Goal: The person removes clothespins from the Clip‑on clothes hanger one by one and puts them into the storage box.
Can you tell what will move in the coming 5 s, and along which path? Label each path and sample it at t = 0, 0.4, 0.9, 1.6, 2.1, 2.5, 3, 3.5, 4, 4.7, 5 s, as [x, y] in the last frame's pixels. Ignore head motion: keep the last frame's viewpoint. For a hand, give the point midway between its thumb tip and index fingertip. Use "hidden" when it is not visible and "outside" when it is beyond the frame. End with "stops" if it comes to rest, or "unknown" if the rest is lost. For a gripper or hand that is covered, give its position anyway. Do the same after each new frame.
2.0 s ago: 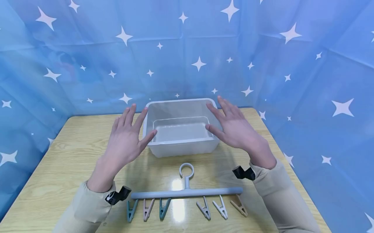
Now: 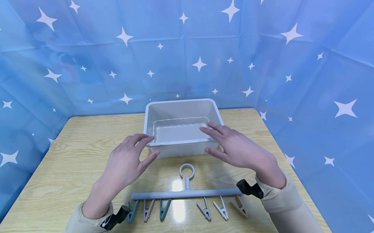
left hand: [160, 145] [161, 151] [163, 161] [162, 166] [162, 174] [164, 178] [166, 184] [168, 191] [170, 199] stops
right hand: [208, 139] [208, 143] [209, 149] [207, 160] [207, 170] [207, 176] [207, 182] [208, 189] [211, 195] [210, 193] [210, 191]

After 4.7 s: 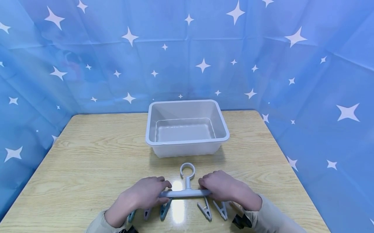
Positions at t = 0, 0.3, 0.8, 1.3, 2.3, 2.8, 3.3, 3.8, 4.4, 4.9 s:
light blue clip hanger: [188, 193] [187, 192] [183, 188] [180, 185] [178, 178] [175, 172] [170, 166] [164, 160] [157, 155] [157, 152]
white clothespin: [222, 210] [221, 208] [217, 204] [214, 200] [213, 192] [210, 181] [208, 170] [204, 162] [198, 154] [199, 151]
gray clothespin: [206, 210] [204, 209] [201, 205] [197, 200] [195, 191] [193, 183] [190, 175] [185, 166] [178, 160] [178, 157]
left hand: [173, 196] [174, 196] [175, 194] [173, 190] [170, 184] [167, 178] [164, 171] [156, 166] [150, 161] [150, 159]
right hand: [212, 193] [212, 191] [209, 188] [206, 186] [204, 178] [203, 173] [214, 158] [222, 150] [223, 139] [223, 139]

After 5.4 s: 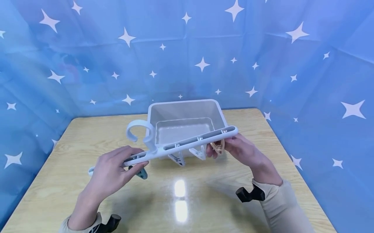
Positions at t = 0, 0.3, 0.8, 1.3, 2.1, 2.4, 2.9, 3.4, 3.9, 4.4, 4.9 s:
light blue clip hanger: [155, 153] [155, 153] [153, 152] [151, 152] [146, 152] [145, 151] [145, 151] [144, 150] [144, 151] [143, 150] [141, 148]
beige clothespin: [219, 148] [222, 146] [225, 146] [228, 144] [221, 135] [225, 131] [222, 130] stops
white clothespin: [199, 153] [201, 158] [198, 152] [197, 151] [191, 147] [190, 153] [189, 149] [189, 148] [190, 150] [189, 148] [187, 144]
gray clothespin: [178, 159] [179, 158] [177, 157] [177, 158] [170, 156] [168, 161] [168, 156] [168, 155] [169, 156] [167, 155] [165, 152]
left hand: [149, 160] [150, 159] [148, 159] [147, 159] [143, 157] [142, 156] [141, 158] [140, 157] [140, 158] [139, 157] [136, 156]
right hand: [222, 142] [224, 144] [224, 140] [228, 140] [224, 133] [224, 129] stops

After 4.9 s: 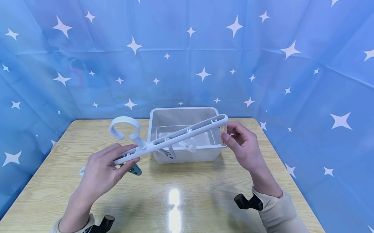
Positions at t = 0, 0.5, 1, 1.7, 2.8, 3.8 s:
beige clothespin: [223, 135] [217, 134] [214, 136] hidden hidden hidden
white clothespin: [189, 146] [189, 147] [190, 148] [191, 149] [192, 148] [197, 148]
left hand: [141, 156] [140, 157] [142, 157] [143, 158] [144, 157] [148, 157]
right hand: [227, 132] [222, 130] [219, 129] [216, 132] [218, 133] [206, 144]

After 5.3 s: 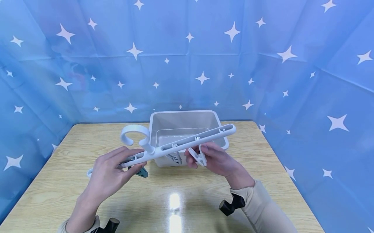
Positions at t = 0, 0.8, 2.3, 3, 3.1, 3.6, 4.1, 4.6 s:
light blue clip hanger: [154, 153] [152, 154] [150, 154] [149, 153] stops
white clothespin: [199, 157] [202, 154] [208, 145] [207, 139] [207, 138] [207, 134] [207, 133] [204, 131]
gray clothespin: [175, 158] [175, 158] [173, 160] [172, 156] [172, 156] [170, 151] [170, 151] [172, 154]
right hand: [198, 150] [203, 150] [200, 142] [205, 138] [207, 138] [209, 136] [208, 133] [206, 131]

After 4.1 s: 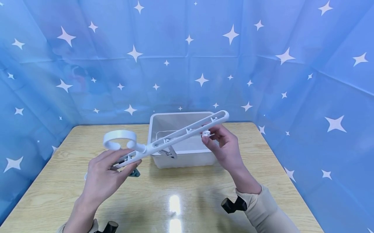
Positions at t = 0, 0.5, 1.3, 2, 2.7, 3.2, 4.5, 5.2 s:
light blue clip hanger: [146, 150] [147, 152] [149, 153] [150, 152] [151, 151] [151, 150] [157, 151] [160, 154]
white clothespin: [206, 134] [203, 131] [201, 130] [201, 131] [193, 143] [193, 143] hidden hidden
gray clothespin: [169, 152] [171, 155] [172, 156] [173, 156] [174, 154] [174, 154] [180, 156] [186, 162]
left hand: [141, 160] [142, 161] [142, 162] [143, 162] [146, 159] [146, 159] [151, 159] [154, 162]
right hand: [208, 134] [205, 132] [203, 131] [204, 132] [204, 132] [201, 140] [188, 151] [186, 154]

